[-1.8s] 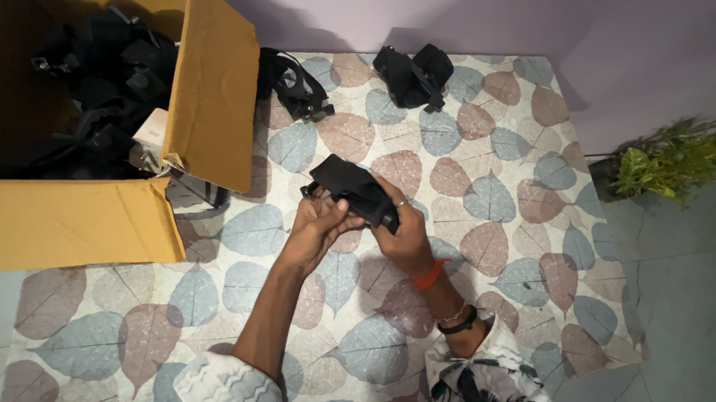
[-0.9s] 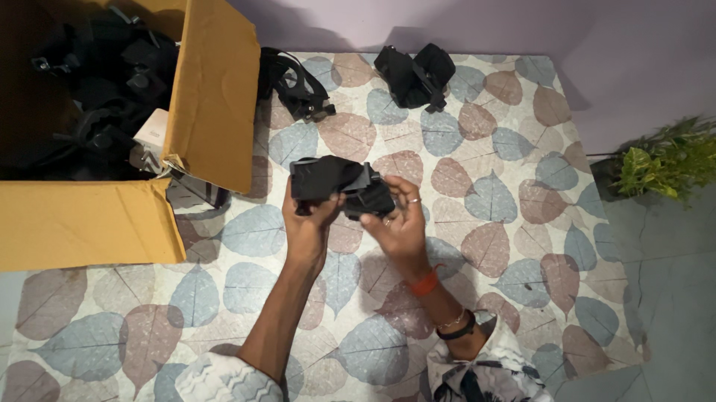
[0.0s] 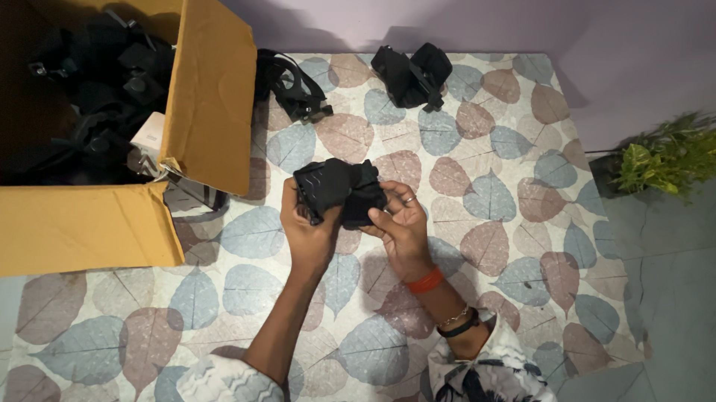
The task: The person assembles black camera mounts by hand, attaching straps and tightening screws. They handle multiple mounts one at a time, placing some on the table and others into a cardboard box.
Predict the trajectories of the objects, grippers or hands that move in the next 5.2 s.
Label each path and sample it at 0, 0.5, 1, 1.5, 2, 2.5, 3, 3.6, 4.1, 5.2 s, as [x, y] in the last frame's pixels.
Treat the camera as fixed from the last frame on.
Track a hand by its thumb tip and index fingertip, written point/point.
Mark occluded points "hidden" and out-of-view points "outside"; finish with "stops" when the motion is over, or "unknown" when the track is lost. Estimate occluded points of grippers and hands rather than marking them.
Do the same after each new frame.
black camera mount with strap: [339, 191] [360, 195] [371, 187] [376, 188] [360, 185] [356, 184] [358, 185] [379, 189] [365, 179] [386, 197]
left hand: [342, 201]/[322, 178] [356, 219]/[341, 185] [353, 199]/[351, 182] [366, 210]/[355, 194] [345, 198]/[338, 180] [333, 193]/[335, 179] [329, 187]/[334, 182] [372, 214]/[359, 196] [350, 201]/[340, 182] [367, 218]/[361, 203]
right hand: [373, 210]/[380, 182] [384, 204]/[396, 167] [395, 195]/[409, 166] [391, 212]/[411, 159] [381, 209]/[406, 158] [376, 215]/[387, 172] [380, 206]/[393, 180] [396, 200]/[413, 186] [387, 205]/[400, 174] [384, 216]/[406, 171]

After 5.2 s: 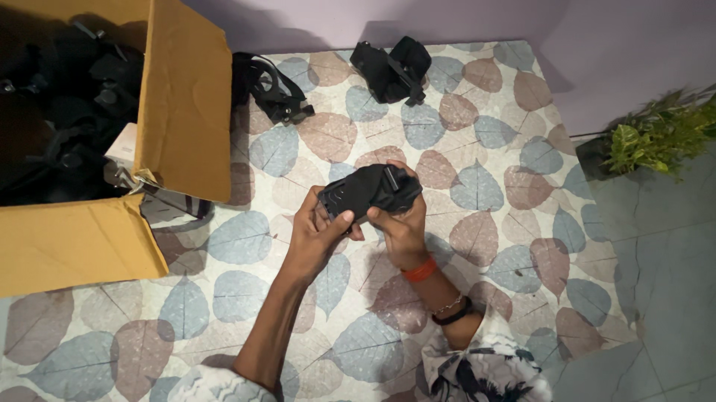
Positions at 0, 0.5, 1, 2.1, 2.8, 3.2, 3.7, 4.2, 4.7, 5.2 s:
black camera mount with strap: [368, 191] [370, 190] [370, 186] [366, 183] [363, 187] [352, 198] [355, 197] stops
left hand: [350, 213]/[344, 199] [351, 209]/[350, 192] [401, 282]/[398, 253] [421, 281]/[425, 256] [394, 256]/[397, 234] [341, 206]/[336, 180] [366, 236]/[340, 179] [356, 227]/[333, 174] [361, 226]/[331, 174] [356, 230]/[335, 178]
right hand: [368, 210]/[387, 164] [374, 207]/[384, 163] [374, 204]/[386, 164] [370, 200]/[383, 158] [369, 202]/[377, 154] [357, 219]/[359, 168] [356, 217]/[363, 167] [361, 205]/[367, 164] [359, 206]/[371, 170] [378, 185]/[378, 177]

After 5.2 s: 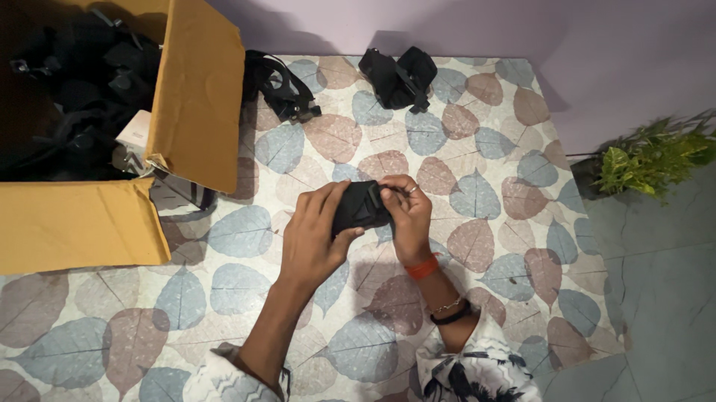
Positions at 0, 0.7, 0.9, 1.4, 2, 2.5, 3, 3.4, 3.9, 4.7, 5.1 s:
black camera mount with strap: [361, 205] [356, 192] [352, 186] [298, 146] [73, 46] outside [4, 87] outside outside hidden hidden
left hand: [362, 234]/[344, 181] [357, 219]/[330, 173] [352, 213]/[323, 169] [278, 182]/[237, 140] outside outside outside outside [133, 96]/[101, 49] [395, 139]/[395, 104] [430, 95]/[421, 51]
right hand: [384, 190]/[384, 183] [356, 212]/[386, 159] [348, 212]/[386, 157] [289, 199]/[314, 139] outside outside outside outside [126, 84]/[69, 42] [401, 110]/[406, 86] [430, 94]/[457, 60]

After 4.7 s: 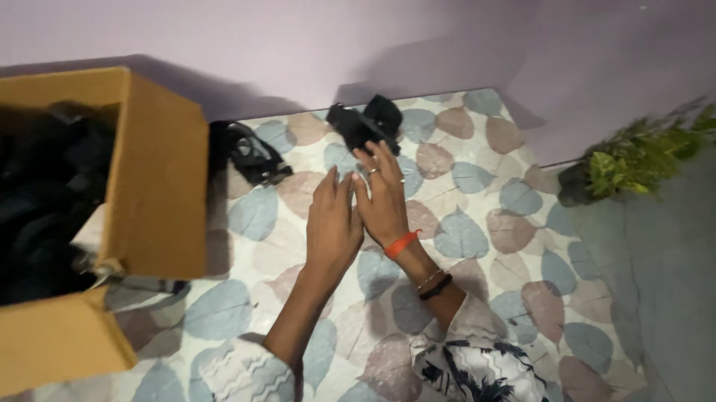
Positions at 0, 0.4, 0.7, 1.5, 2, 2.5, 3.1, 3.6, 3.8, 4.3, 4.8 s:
black camera mount with strap and gray clamp: [366, 125] [366, 125] [368, 126] [312, 212] [310, 232] [315, 233] [315, 232] [321, 234] [335, 242] [344, 256] [347, 257]
left hand: [355, 206]/[349, 173] [386, 155]/[368, 117] [383, 160]/[375, 124] [298, 244]/[300, 227] [321, 274]/[291, 239] [319, 272]/[300, 243] [304, 267]/[294, 246] [296, 263]/[293, 249] [302, 265]/[309, 253] [304, 267]/[317, 256] [314, 265]/[320, 254]
right hand: [357, 176]/[358, 152] [389, 152]/[408, 117] [387, 150]/[391, 130] [318, 267]/[320, 246] [341, 259]/[339, 250] [324, 268]/[334, 231] [339, 261]/[341, 250] [352, 252]/[355, 232] [350, 251]/[354, 225] [335, 271]/[364, 211] [338, 270]/[356, 214]

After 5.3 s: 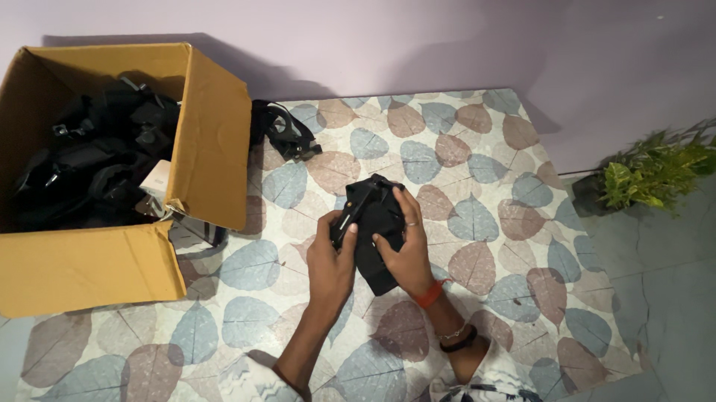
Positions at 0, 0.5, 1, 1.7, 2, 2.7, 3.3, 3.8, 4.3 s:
black camera mount with strap and gray clamp: [373, 228] [364, 224] [356, 223] [354, 221] [354, 221] [360, 220] stops
left hand: [352, 227]/[342, 217] [335, 221]/[340, 219] [327, 226]/[332, 220] [325, 225]/[332, 218] [325, 224]/[331, 219] [329, 224]/[338, 222] stops
right hand: [375, 237]/[397, 186] [367, 235]/[382, 191] [358, 266]/[376, 207] [355, 261]/[372, 204] [354, 259]/[372, 204] [361, 249]/[371, 205] stops

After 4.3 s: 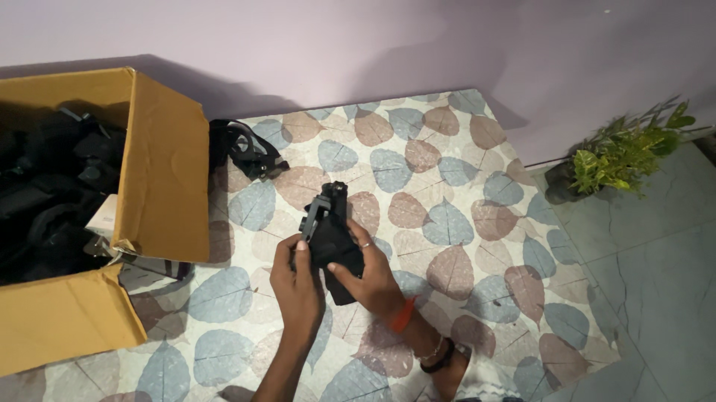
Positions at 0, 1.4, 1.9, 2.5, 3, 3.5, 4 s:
black camera mount with strap and gray clamp: [333, 239] [337, 230] [324, 216] [333, 236] [348, 236] stops
left hand: [300, 245]/[307, 240] [305, 240]/[303, 222] [277, 239]/[298, 227] [287, 238]/[310, 228] [295, 242]/[320, 233] [303, 241]/[333, 245] [312, 244]/[335, 264]
right hand: [330, 267]/[345, 219] [336, 262]/[352, 209] [340, 262]/[324, 236] [334, 272]/[353, 221] [341, 263]/[347, 240] [348, 255]/[367, 219] [345, 264]/[364, 213]

